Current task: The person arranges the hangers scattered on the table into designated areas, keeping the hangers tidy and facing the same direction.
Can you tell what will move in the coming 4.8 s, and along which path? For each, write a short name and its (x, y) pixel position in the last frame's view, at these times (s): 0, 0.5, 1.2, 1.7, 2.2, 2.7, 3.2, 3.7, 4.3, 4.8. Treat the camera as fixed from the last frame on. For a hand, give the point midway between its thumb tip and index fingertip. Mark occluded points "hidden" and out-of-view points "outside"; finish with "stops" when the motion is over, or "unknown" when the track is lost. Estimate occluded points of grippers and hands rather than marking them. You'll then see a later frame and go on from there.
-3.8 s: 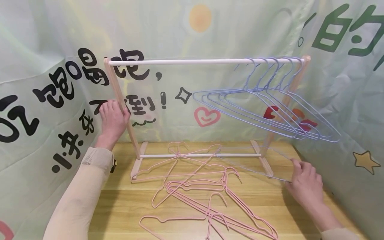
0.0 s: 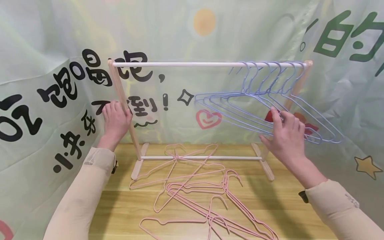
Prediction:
left hand: (127, 109) (127, 109) (128, 110) (127, 109) (140, 123) (178, 171) (186, 238) outside outside outside
right hand: (272, 124) (304, 98) (308, 84) (306, 87) stops

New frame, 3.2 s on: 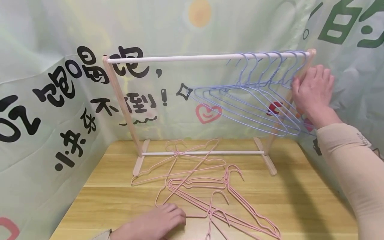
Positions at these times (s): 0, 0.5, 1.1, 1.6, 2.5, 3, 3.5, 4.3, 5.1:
pink wire hanger: (208, 237) (210, 237) (208, 237) (208, 235) (196, 198) (181, 152) (154, 111) (124, 99) (126, 105)
left hand: (186, 233) outside outside (184, 237) (170, 200) (155, 160) (130, 123) (105, 111) (109, 117)

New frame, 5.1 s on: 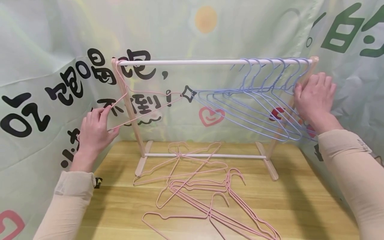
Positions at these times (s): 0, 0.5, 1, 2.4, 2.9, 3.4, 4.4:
pink wire hanger: (180, 169) (180, 169) (180, 169) (180, 168) (185, 166) (188, 164) (177, 141)
left hand: (115, 117) (114, 117) (134, 136) (165, 171) (168, 169) (171, 167) (155, 149)

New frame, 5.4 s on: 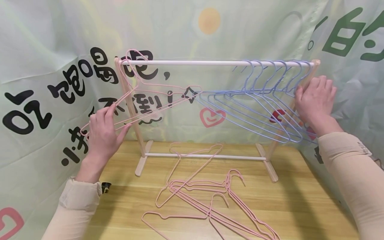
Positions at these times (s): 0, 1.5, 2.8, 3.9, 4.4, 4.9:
pink wire hanger: (142, 101) (137, 106) stops
pink wire hanger: (187, 170) (187, 170) (187, 170) (187, 171) (187, 169) (185, 161)
left hand: (125, 115) (118, 117) (168, 162) (177, 180) (174, 177) (171, 171)

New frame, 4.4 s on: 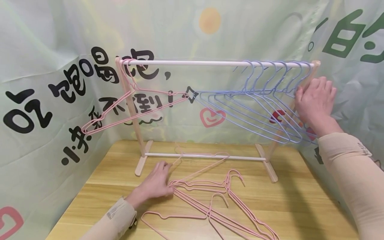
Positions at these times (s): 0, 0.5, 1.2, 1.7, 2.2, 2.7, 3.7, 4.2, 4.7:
pink wire hanger: (187, 169) (185, 161) (169, 134) (145, 108) (143, 103) (144, 106) stops
left hand: (174, 177) (171, 171) (148, 149) (129, 125) (125, 114) (124, 117) (125, 123) (156, 160) (179, 205)

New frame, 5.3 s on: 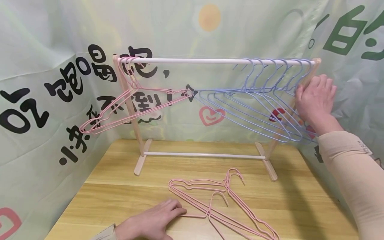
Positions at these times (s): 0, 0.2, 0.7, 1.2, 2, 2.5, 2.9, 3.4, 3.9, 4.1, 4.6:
pink wire hanger: (202, 229) (202, 229) (202, 228) (202, 224) (189, 179) (175, 147) (164, 124) (146, 105) (145, 106) stops
left hand: (186, 229) (186, 231) (186, 229) (184, 222) (170, 183) (156, 154) (146, 131) (136, 113) (134, 112) stops

